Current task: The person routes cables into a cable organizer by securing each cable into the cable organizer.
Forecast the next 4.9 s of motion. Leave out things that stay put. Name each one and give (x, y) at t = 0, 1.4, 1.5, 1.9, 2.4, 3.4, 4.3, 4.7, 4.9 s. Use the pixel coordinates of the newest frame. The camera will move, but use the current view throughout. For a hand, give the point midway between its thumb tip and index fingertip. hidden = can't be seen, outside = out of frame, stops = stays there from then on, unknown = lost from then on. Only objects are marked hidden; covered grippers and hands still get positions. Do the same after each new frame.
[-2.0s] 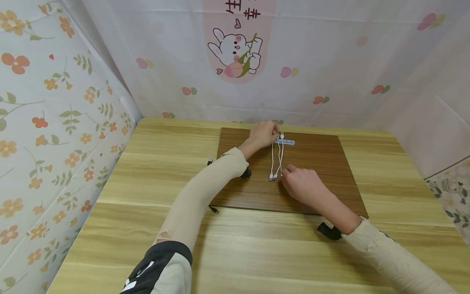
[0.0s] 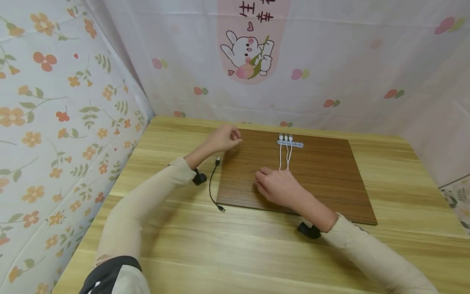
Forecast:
left hand: (243, 140) (219, 158) (220, 158) (221, 160) stops
right hand: (261, 185) (228, 215) (228, 214) (226, 213) (226, 213) (216, 209) (222, 213) (224, 212) (226, 211)

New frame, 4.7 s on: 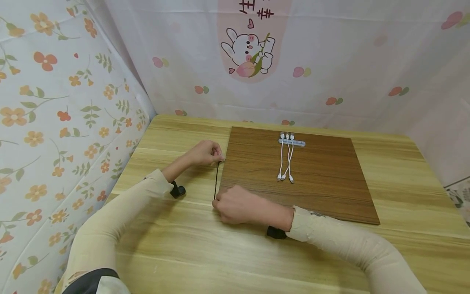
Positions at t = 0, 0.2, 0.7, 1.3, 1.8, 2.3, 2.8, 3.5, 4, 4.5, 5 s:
short black USB cable: (216, 181) (218, 181) (224, 177) (231, 175) (239, 172) (247, 170) (249, 169) (252, 167) (256, 165) (259, 163) (264, 162)
left hand: (223, 159) (224, 158) (230, 154) (237, 152) (245, 149) (253, 146) (256, 144) (258, 141) (262, 140) (266, 139) (270, 137)
right hand: (225, 212) (227, 210) (231, 205) (244, 203) (252, 202) (259, 199) (261, 196) (265, 190) (269, 191) (273, 189) (277, 188)

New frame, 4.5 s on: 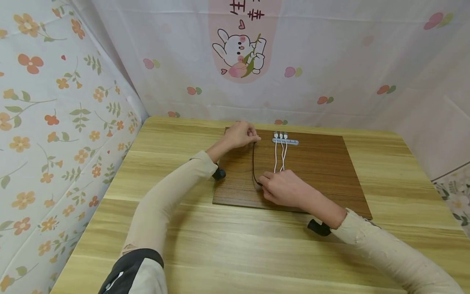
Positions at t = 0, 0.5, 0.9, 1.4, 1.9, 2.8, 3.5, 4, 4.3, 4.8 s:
short black USB cable: (253, 163) (258, 162) (262, 161) (265, 158) (269, 157) (274, 155) (281, 154) (283, 154) stops
left hand: (260, 139) (263, 137) (266, 135) (267, 134) (271, 133) (278, 131) (286, 128) (286, 128) (290, 130) (295, 131)
right hand: (267, 188) (272, 187) (276, 186) (281, 181) (285, 182) (286, 179) (293, 177) (296, 174) (298, 174) (301, 175)

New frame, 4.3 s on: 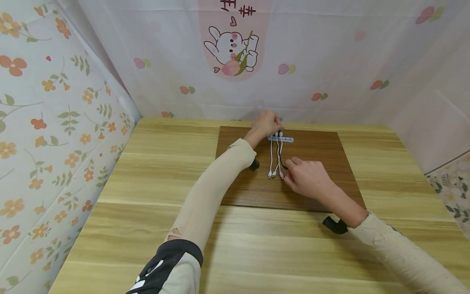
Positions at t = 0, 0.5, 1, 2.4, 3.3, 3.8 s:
right hand: (293, 172) (296, 173) (300, 174) (304, 173) (297, 178) (294, 182)

